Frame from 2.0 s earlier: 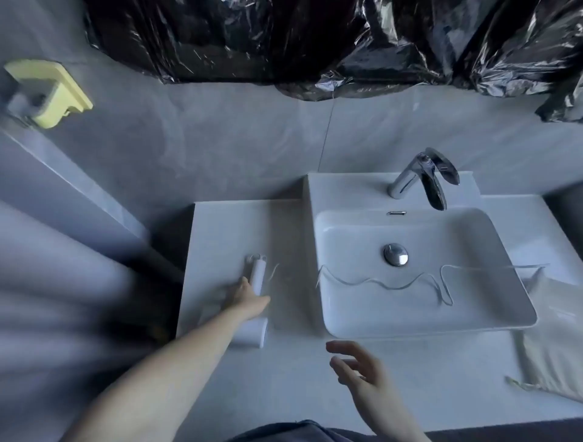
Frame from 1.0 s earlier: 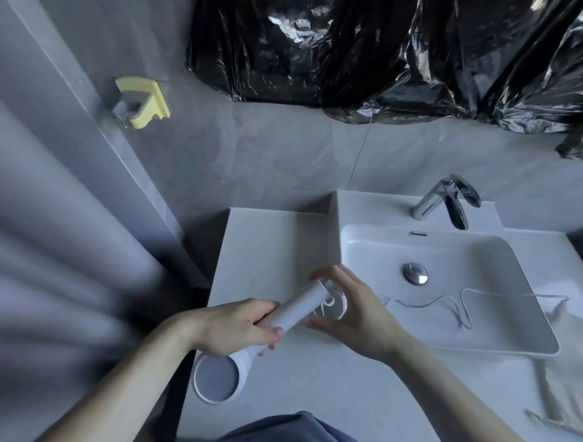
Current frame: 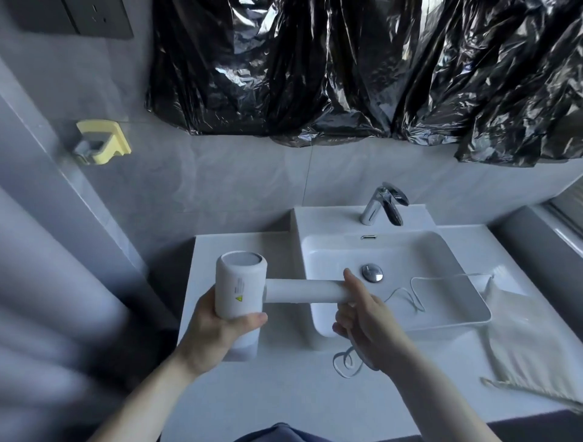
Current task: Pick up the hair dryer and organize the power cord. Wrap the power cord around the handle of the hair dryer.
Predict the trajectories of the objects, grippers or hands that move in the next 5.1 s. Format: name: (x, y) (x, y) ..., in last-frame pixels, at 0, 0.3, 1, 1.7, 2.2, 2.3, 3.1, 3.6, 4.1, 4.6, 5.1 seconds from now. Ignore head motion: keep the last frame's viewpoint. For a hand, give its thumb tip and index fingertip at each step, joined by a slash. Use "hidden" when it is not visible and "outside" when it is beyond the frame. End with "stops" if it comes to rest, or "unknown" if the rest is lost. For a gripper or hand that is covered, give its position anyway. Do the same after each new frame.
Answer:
white hair dryer: (260, 296) (230, 265) (326, 270) (443, 390) (395, 371) (380, 374) outside outside outside outside outside
white power cord: (357, 351) (369, 311) (483, 357) (465, 422) (464, 380) (425, 345) (529, 374) outside outside outside outside
left hand: (264, 320)/(254, 305) (233, 287)/(238, 274) (317, 266)/(318, 266) (450, 404)/(404, 374) (404, 390)/(371, 363) (385, 384)/(361, 365) outside outside outside outside outside
right hand: (341, 270)/(351, 298) (349, 339)/(350, 341) outside outside/(506, 418) (445, 300)/(452, 295) (443, 295)/(450, 304) outside outside outside outside outside

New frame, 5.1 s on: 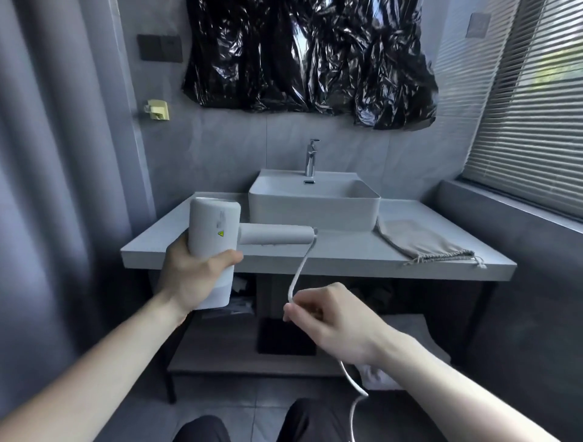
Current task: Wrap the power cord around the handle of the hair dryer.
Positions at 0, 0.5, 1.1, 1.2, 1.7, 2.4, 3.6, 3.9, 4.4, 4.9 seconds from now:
white hair dryer: (228, 241) (257, 285) (238, 259) (229, 249) (214, 257) (230, 282) (221, 287) (233, 297) (215, 262) (170, 227)
white power cord: (339, 360) (383, 293) (360, 338) (356, 336) (313, 284) (362, 315) (304, 289) (326, 312) (329, 261) (288, 287)
left hand: (241, 254)/(227, 242) (262, 310)/(251, 293) (242, 285)/(254, 275) (236, 272)/(247, 265) (230, 271)/(217, 266) (234, 309)/(238, 293) (234, 306)/(218, 291) (238, 326)/(236, 304) (223, 285)/(230, 272) (184, 239)/(182, 233)
right hand: (286, 304)/(307, 324) (349, 231)/(350, 250) (326, 260)/(321, 279) (324, 263)/(312, 290) (313, 289)/(331, 319) (326, 240)/(345, 265) (322, 269)/(340, 293) (334, 239)/(341, 257) (316, 278)/(319, 311) (294, 348)/(303, 341)

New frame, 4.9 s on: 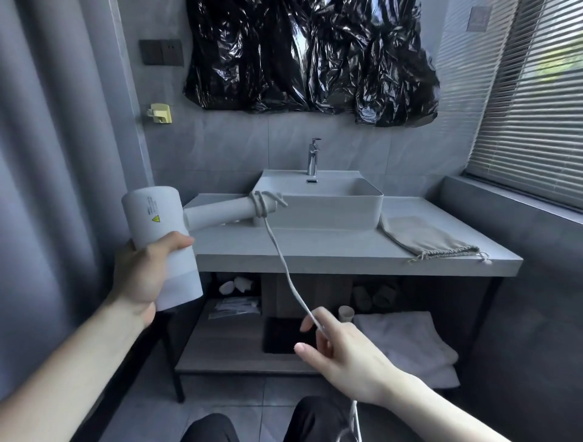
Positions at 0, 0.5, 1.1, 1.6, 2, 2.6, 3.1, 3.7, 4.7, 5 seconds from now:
white hair dryer: (175, 228) (194, 256) (200, 262) (229, 295) (209, 280) (197, 255) (222, 282) (217, 281) (184, 290) (217, 316)
white power cord: (291, 284) (295, 277) (307, 250) (309, 303) (307, 272) (278, 244) (298, 285) (314, 275) (251, 287) (283, 328)
left hand: (189, 239)/(186, 234) (209, 271)/(200, 264) (212, 282)/(212, 276) (236, 320)/(232, 305) (212, 315)/(228, 298) (212, 271)/(207, 264) (234, 303)/(221, 290) (222, 311)/(234, 302) (201, 302)/(187, 295) (221, 338)/(210, 322)
right hand: (298, 344)/(308, 338) (316, 284)/(313, 309) (335, 257)/(322, 272) (300, 227)/(304, 238) (305, 258)/(312, 272) (292, 296)/(292, 329) (305, 263)/(328, 284) (305, 268)/(323, 285) (311, 323)/(330, 346) (322, 269)/(329, 285)

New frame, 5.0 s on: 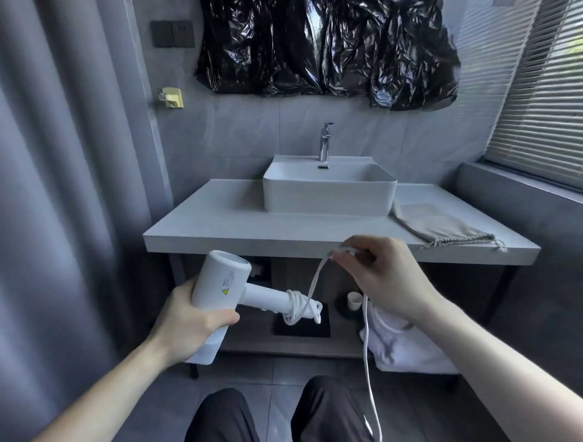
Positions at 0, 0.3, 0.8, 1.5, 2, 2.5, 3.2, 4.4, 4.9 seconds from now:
white hair dryer: (232, 294) (242, 301) (204, 247) (190, 230) (210, 234) (213, 268) (236, 290) (240, 361) (228, 381)
white power cord: (297, 307) (324, 321) (293, 227) (272, 219) (293, 225) (277, 269) (327, 301) (311, 373) (312, 368)
left hand: (236, 315)/(226, 301) (245, 329)/(247, 315) (210, 266)/(225, 263) (204, 246)/(205, 242) (223, 252)/(223, 246) (227, 286)/(212, 272) (241, 318)/(241, 304) (246, 393)/(240, 367) (234, 414)/(240, 396)
right hand: (336, 251)/(343, 267) (337, 242)/(340, 255) (322, 296)/(336, 315) (326, 351)/(336, 354) (305, 284)/(297, 304) (317, 294)/(325, 310) (338, 248)/(341, 272) (333, 307)/(339, 328) (324, 382)/(337, 391)

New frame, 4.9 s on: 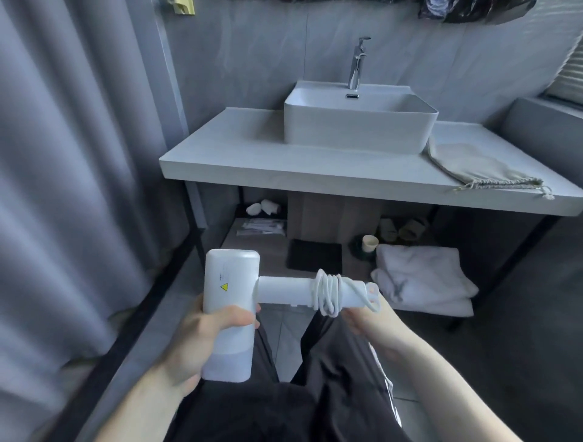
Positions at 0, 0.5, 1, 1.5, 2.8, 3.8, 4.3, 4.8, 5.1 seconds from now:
white hair dryer: (246, 295) (213, 296) (247, 319) (259, 319) (256, 337) (211, 299) (254, 339) (242, 321) (226, 297)
white power cord: (328, 293) (278, 277) (313, 322) (348, 330) (335, 357) (278, 281) (324, 355) (332, 327) (307, 280)
left hand: (251, 323)/(257, 309) (230, 309)/(220, 302) (255, 342)/(244, 326) (262, 350)/(267, 327) (259, 371)/(250, 349) (226, 316)/(217, 305) (256, 368)/(249, 345) (243, 354)/(254, 331) (237, 323)/(243, 307)
right hand: (339, 306)/(351, 316) (308, 333)/(310, 368) (345, 274)/(351, 302) (334, 269)/(338, 296) (338, 285)/(349, 297) (325, 332)/(329, 361) (331, 297)/(347, 311) (321, 301)/(337, 317) (319, 316)/(307, 342)

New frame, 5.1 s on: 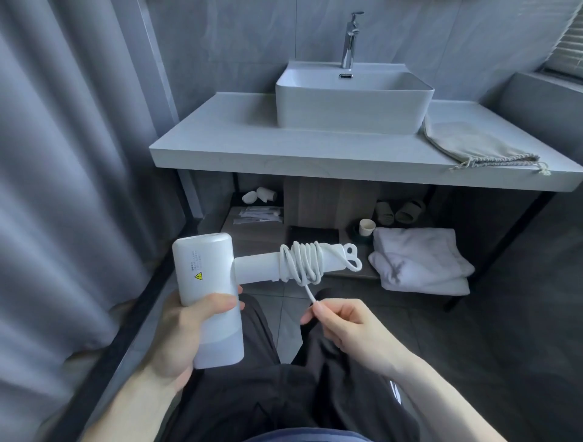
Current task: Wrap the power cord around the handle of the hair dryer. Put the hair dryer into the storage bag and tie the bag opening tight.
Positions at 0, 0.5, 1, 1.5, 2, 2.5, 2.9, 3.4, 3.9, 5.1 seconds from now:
white hair dryer: (222, 281) (213, 285) (246, 309) (261, 317) (262, 313) (297, 272) (366, 225) (491, 188) (499, 192) (371, 217)
white power cord: (304, 262) (281, 267) (310, 313) (339, 331) (334, 326) (360, 292) (419, 255) (515, 233) (522, 236) (404, 274)
beige drawstring storage bag: (475, 145) (475, 145) (475, 145) (475, 145) (475, 145) (475, 145) (475, 145) (475, 145) (472, 142) (286, 232)
left hand: (234, 306)/(240, 291) (228, 301)/(219, 289) (252, 336)/(239, 317) (267, 349)/(262, 322) (272, 342)/(267, 312) (302, 297)/(295, 276) (374, 242)/(370, 221) (452, 162)/(458, 160) (451, 167)/(457, 163) (263, 265)/(285, 270)
right hand: (316, 297)/(306, 323) (321, 328)/(330, 346) (330, 286)/(347, 287) (315, 265)/(328, 269) (323, 281)/(305, 288) (336, 309)/(347, 297) (395, 264)/(405, 260) (491, 225)/(491, 230) (497, 228)/(502, 229) (380, 264)/(383, 269)

